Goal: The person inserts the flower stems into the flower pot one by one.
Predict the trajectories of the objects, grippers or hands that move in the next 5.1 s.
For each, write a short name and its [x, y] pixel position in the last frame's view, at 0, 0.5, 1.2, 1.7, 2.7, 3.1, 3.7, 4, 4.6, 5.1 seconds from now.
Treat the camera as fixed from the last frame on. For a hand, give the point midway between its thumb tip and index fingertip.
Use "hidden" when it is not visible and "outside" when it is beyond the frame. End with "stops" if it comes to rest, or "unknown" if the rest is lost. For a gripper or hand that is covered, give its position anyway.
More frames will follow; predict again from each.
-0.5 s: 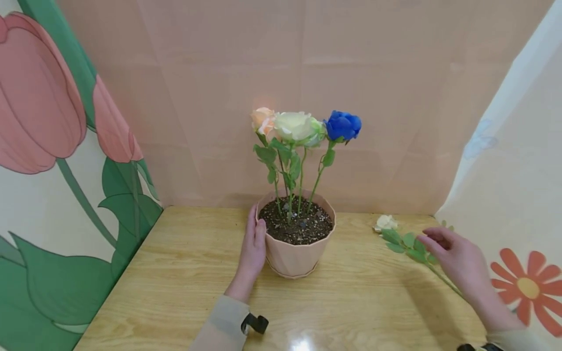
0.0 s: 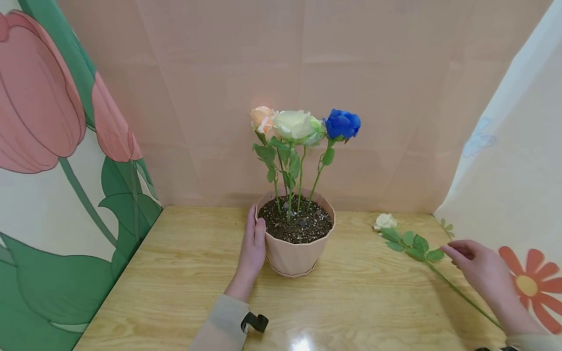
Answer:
cream-white rose with leafy stem: [416, 250] [416, 250] [416, 250] [416, 249] [412, 244] [416, 220] [430, 192] [434, 181] [433, 158] [413, 142]
right hand: [457, 246] [456, 259] [451, 267] [448, 270] [451, 269] [453, 253] [444, 232] [437, 223] [419, 205] [398, 190]

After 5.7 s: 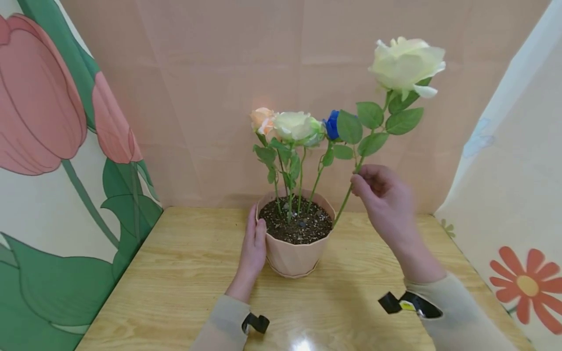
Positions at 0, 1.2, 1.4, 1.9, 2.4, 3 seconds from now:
cream-white rose with leafy stem: [378, 127] [323, 146] [322, 146] [321, 150] [317, 154] [311, 152]
right hand: [365, 177] [324, 186] [324, 187] [321, 193] [318, 195] [317, 195]

